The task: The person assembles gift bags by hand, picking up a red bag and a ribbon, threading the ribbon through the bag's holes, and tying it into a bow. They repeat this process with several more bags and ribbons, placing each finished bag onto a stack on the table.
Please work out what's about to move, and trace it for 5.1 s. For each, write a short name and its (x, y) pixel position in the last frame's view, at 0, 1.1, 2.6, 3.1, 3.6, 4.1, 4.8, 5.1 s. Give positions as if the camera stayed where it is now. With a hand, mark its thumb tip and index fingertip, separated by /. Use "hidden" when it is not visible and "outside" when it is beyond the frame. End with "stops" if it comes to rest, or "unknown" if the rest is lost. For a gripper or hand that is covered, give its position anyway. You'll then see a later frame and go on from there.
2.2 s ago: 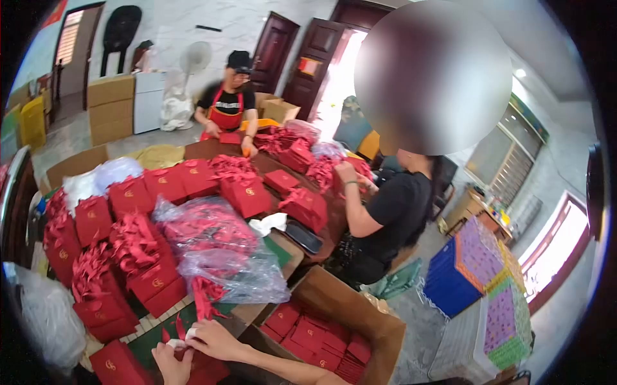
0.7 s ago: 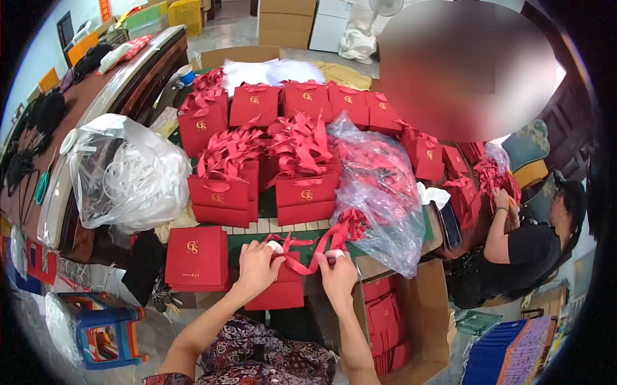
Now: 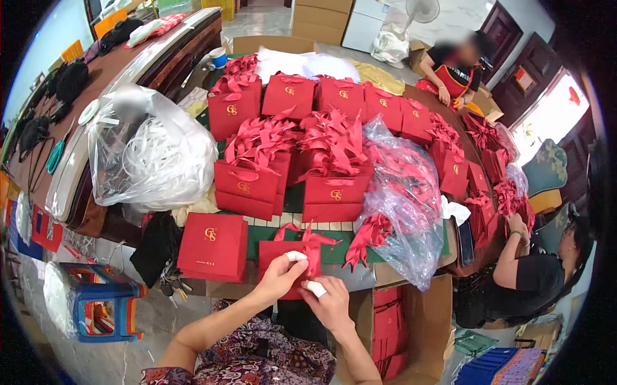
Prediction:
red paper gift bag: (287, 269) (287, 278) (299, 278) (299, 278) (303, 277) (289, 288) (284, 298) (297, 296)
red satin ribbon: (312, 260) (308, 255) (317, 258) (319, 257) (319, 259) (316, 265) (303, 270) (323, 277)
left hand: (306, 262)/(310, 265) (272, 261)/(272, 246) (279, 262)/(283, 256) (284, 262)/(290, 256) (284, 263)/(288, 259) (283, 268)/(288, 261) (278, 273)/(285, 269) (277, 274)/(285, 266)
right hand: (305, 290)/(307, 284) (289, 261)/(293, 259) (288, 267)/(295, 264) (290, 268)/(296, 265) (288, 271)/(294, 268) (281, 273)/(291, 270) (283, 274)/(290, 270) (288, 276)/(292, 270)

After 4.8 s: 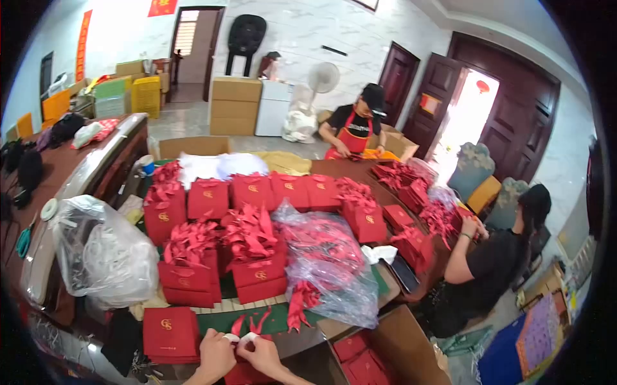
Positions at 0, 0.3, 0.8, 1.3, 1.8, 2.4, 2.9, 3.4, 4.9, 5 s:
red paper gift bag: (245, 368) (255, 363) (262, 365) (257, 366) (260, 361) (261, 362) (261, 359) (268, 355) (181, 289) (179, 288)
red satin ribbon: (253, 341) (271, 342) (277, 363) (269, 359) (268, 347) (259, 350) (259, 349) (275, 344) hidden hidden
red paper gift bag: (170, 332) (170, 332) (170, 332) (170, 332) (170, 332) (170, 332) (170, 332) (170, 332) (175, 336) (186, 334)
left hand: (231, 347)/(236, 342) (231, 348)/(235, 340) (246, 351)/(245, 345) (243, 349)/(241, 344) (240, 341)/(236, 335) (247, 327)/(247, 323) (253, 326)/(252, 324) (261, 359)/(252, 337) (167, 293)/(146, 273) (166, 293)/(145, 273)
right hand: (237, 347)/(242, 344) (240, 347)/(242, 343) (247, 343)/(250, 344) (247, 340)/(247, 338) (275, 308)/(274, 306) (262, 324)/(263, 320) (260, 324)/(258, 319) (277, 310)/(275, 308) (199, 346)/(209, 336) (211, 344)/(217, 334)

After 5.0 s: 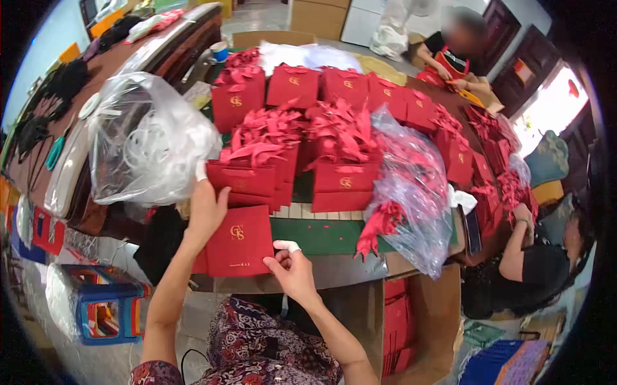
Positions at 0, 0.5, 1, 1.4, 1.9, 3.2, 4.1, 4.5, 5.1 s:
red paper gift bag: (238, 242) (303, 256) (308, 257) (302, 269) (303, 282) (317, 292) (308, 285) (301, 270) (295, 260)
red satin ribbon: hidden hidden (368, 234) (355, 238) (361, 239) (368, 239) (347, 282) (336, 267) (317, 264)
left hand: (225, 190)/(203, 164) (226, 199)/(203, 167) (313, 250)/(307, 225) (313, 251)/(311, 232) (317, 255)/(317, 247) (329, 277)/(326, 267) (324, 273)/(322, 267) (309, 242)/(306, 234) (316, 300)/(320, 280)
right hand: (266, 258)/(276, 246) (356, 268)/(355, 260) (349, 262)/(352, 256) (321, 262)/(324, 255) (324, 258)/(329, 255) (339, 266)/(338, 263) (352, 238)/(350, 235) (357, 273)/(353, 262) (336, 312)/(337, 302)

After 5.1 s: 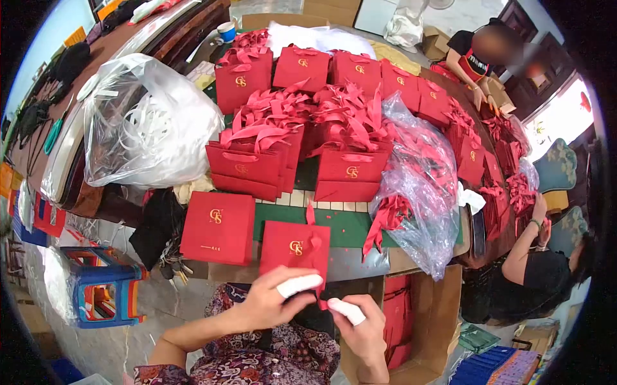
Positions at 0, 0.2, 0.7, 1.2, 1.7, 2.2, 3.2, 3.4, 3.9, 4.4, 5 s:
red paper gift bag: (294, 252) (294, 252) (294, 252) (291, 260) (305, 272) (317, 267) (310, 282) stops
red satin ribbon: (316, 258) (311, 259) (312, 246) (310, 229) (328, 237) (331, 238) (302, 285) (317, 278) (322, 270) stops
left hand: (312, 297)/(318, 276) (317, 304)/(322, 286) (300, 275)/(307, 275) (274, 236)/(276, 221) (292, 247)/(296, 242) (299, 253)/(303, 247) (307, 270)/(311, 266) (313, 268)/(311, 261) (313, 248)/(309, 241) (314, 233)/(306, 229) (322, 240)/(320, 237)
right hand: (333, 310)/(335, 300) (320, 301)/(325, 288) (306, 275)/(308, 265) (298, 249)/(301, 242) (305, 255)/(310, 253) (307, 256)/(313, 254) (319, 259)/(318, 255) (319, 245)/(316, 246) (334, 232)/(342, 231) (333, 235)/(334, 228) (332, 236)/(327, 231)

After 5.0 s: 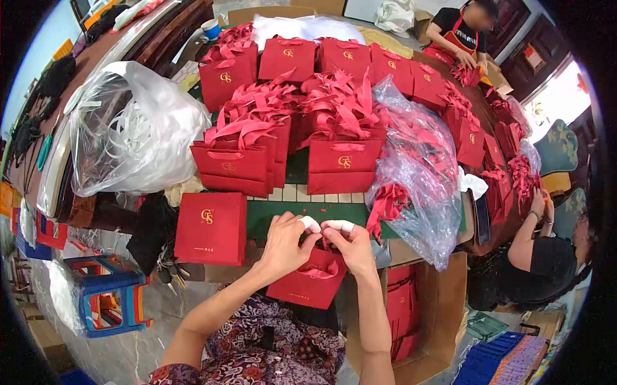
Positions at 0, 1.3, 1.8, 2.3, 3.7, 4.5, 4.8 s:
red paper gift bag: (308, 277) (283, 243) (282, 255) (296, 263) (308, 275) (304, 274) (299, 270)
red satin ribbon: (317, 268) (324, 216) (312, 222) stops
red satin ribbon: hidden (374, 223) (365, 228) (352, 220) (358, 219) (331, 252) (335, 233)
left hand: (316, 235)/(314, 232) (264, 257)/(263, 235) (301, 301)/(317, 286) (299, 252)/(300, 226) (317, 263)/(316, 254) (310, 260)/(306, 256) (306, 247)/(301, 243)
right hand: (326, 230)/(322, 225) (371, 249)/(368, 242) (349, 262)/(353, 256) (320, 250)/(322, 243) (325, 247)/(323, 242) (335, 231)/(335, 228) (360, 217)/(365, 223)

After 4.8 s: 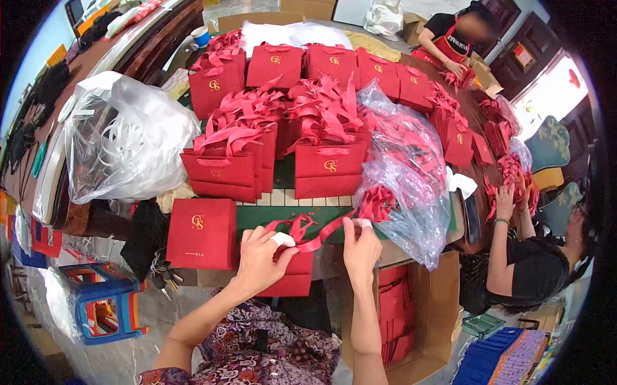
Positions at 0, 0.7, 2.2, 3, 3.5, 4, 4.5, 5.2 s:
red paper gift bag: (288, 272) (273, 256) (279, 268) (288, 268) (287, 278) (288, 278) (290, 273) (292, 274)
red satin ribbon: (323, 236) (304, 240) (312, 245) (317, 246) (303, 270) (304, 271) (306, 262) (304, 263)
left hand: (294, 250)/(289, 246) (307, 248)/(308, 247) (260, 248)/(261, 240) (269, 252)/(269, 245) (282, 262)/(280, 258) (283, 258)/(279, 249) (276, 237)/(271, 226) (296, 235)/(293, 228)
right hand: (347, 219)/(353, 225) (304, 267)/(308, 259) (275, 251)/(280, 248) (278, 255)/(284, 247) (292, 251)/(292, 249) (284, 245)/(283, 247) (329, 218)/(333, 219) (310, 231)/(308, 223)

